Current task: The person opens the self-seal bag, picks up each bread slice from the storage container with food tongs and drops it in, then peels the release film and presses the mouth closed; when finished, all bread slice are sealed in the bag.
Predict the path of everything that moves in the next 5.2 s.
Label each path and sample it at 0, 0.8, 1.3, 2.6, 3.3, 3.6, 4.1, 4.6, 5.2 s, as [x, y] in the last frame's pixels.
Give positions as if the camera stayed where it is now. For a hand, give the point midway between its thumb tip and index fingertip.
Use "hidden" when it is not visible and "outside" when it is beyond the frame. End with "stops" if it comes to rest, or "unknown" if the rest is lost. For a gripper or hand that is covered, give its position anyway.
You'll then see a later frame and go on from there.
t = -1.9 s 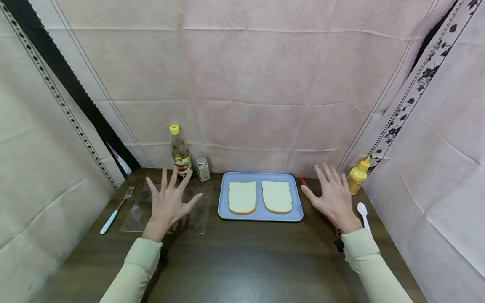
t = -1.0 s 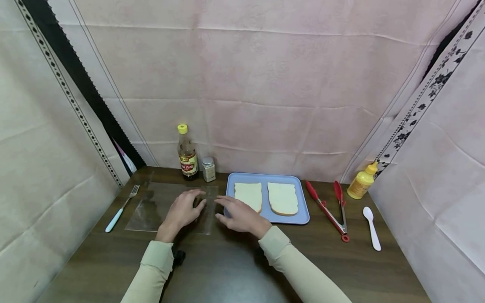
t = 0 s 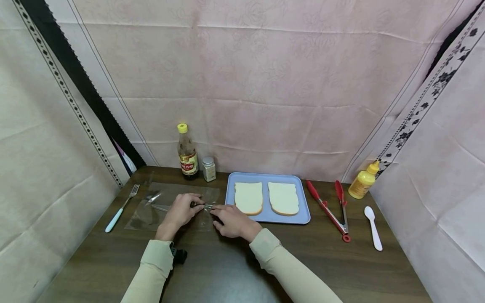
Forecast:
red food tongs: [335, 210] [335, 210] [335, 210] [335, 210] [315, 216] [297, 222] [295, 223] [299, 213] [301, 210]
left hand: [202, 205] [195, 191] [194, 188] [197, 191] [197, 191] unknown
right hand: [210, 217] [211, 216] [214, 216] [333, 208] [315, 208] [295, 213] [293, 214] [299, 215] [301, 216]

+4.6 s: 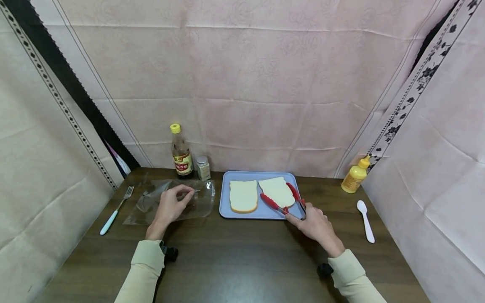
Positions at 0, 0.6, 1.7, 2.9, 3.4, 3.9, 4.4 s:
red food tongs: [293, 209] [294, 206] [254, 202] [236, 201] [230, 200] stops
white bread slice: [277, 193] [279, 189] [227, 195] [211, 199] stops
right hand: [294, 211] [295, 212] [254, 203] [238, 202] [232, 202] [233, 198] [233, 202]

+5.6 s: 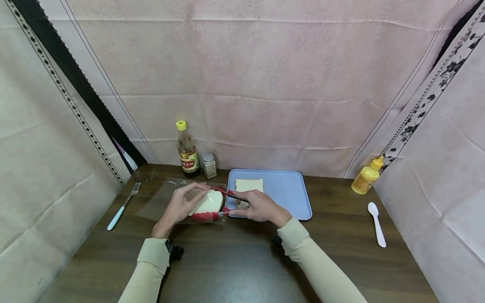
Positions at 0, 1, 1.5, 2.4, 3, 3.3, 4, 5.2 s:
red food tongs: [224, 205] [219, 202] [212, 201] [213, 203] [211, 203] [207, 203] [211, 206] [240, 206]
white bread slice: [204, 203] [198, 197] [191, 194] [187, 197] [185, 198] [182, 195] [186, 198] [182, 198]
left hand: [205, 192] [207, 191] [200, 189] [203, 191] [206, 193] [208, 193] [206, 194] [198, 185]
right hand: [227, 203] [220, 201] [215, 200] [214, 202] [212, 202] [208, 201] [213, 204] [243, 208]

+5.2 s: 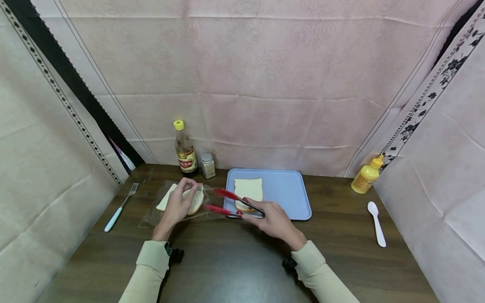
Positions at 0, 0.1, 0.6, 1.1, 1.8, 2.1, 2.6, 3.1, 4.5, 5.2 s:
red food tongs: [239, 206] [247, 205] [267, 203] [283, 203] [282, 199] [282, 199] [279, 196] [265, 207] [248, 210] [221, 207]
white bread slice: [249, 194] [249, 194] [251, 194] [255, 188] [255, 188] [255, 188] [250, 185] [233, 200] [218, 205] [197, 203]
right hand: [242, 208] [248, 207] [269, 206] [286, 206] [284, 202] [285, 202] [282, 200] [269, 209] [251, 211] [225, 208]

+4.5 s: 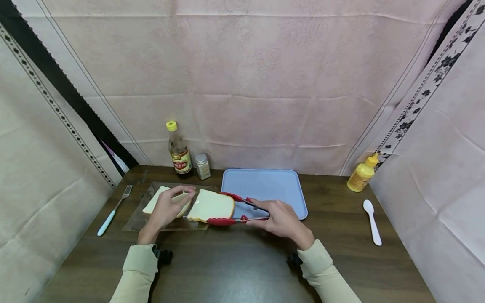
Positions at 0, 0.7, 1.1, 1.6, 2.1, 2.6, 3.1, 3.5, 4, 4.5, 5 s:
red food tongs: [242, 211] [216, 208] [211, 208] [198, 208] [197, 208] [207, 213] [219, 213] [247, 209] [321, 196] [331, 202] [329, 203]
white bread slice: [211, 207] [190, 205] [184, 205] [168, 203] [167, 200] [168, 201] [168, 206] [162, 205] stops
left hand: [192, 194] [192, 192] [195, 193] [196, 192] [194, 192] [194, 193] [192, 189] [183, 184] [189, 188] [190, 190] [188, 186]
right hand: [245, 212] [220, 209] [213, 209] [199, 208] [197, 209] [208, 213] [221, 215] [250, 210] [318, 202] [332, 201] [328, 187]

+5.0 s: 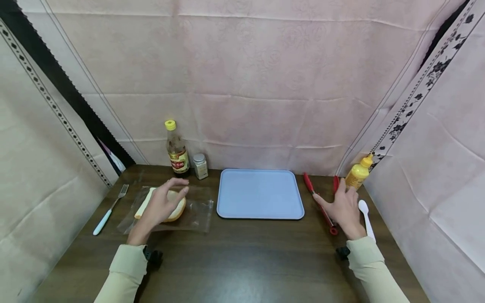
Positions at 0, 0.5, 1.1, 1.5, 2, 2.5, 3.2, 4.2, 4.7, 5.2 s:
thin clear release film strip: hidden hidden hidden hidden hidden hidden hidden [206, 211] [214, 206] [226, 218]
left hand: [186, 185] [200, 184] [203, 191] [205, 192] [202, 191] [201, 191] [205, 193] [208, 192] [203, 188] [204, 188]
right hand: [324, 187] [238, 192] [205, 193] [205, 191] [210, 193] [201, 192] [204, 193] [209, 194] [217, 201] [234, 221]

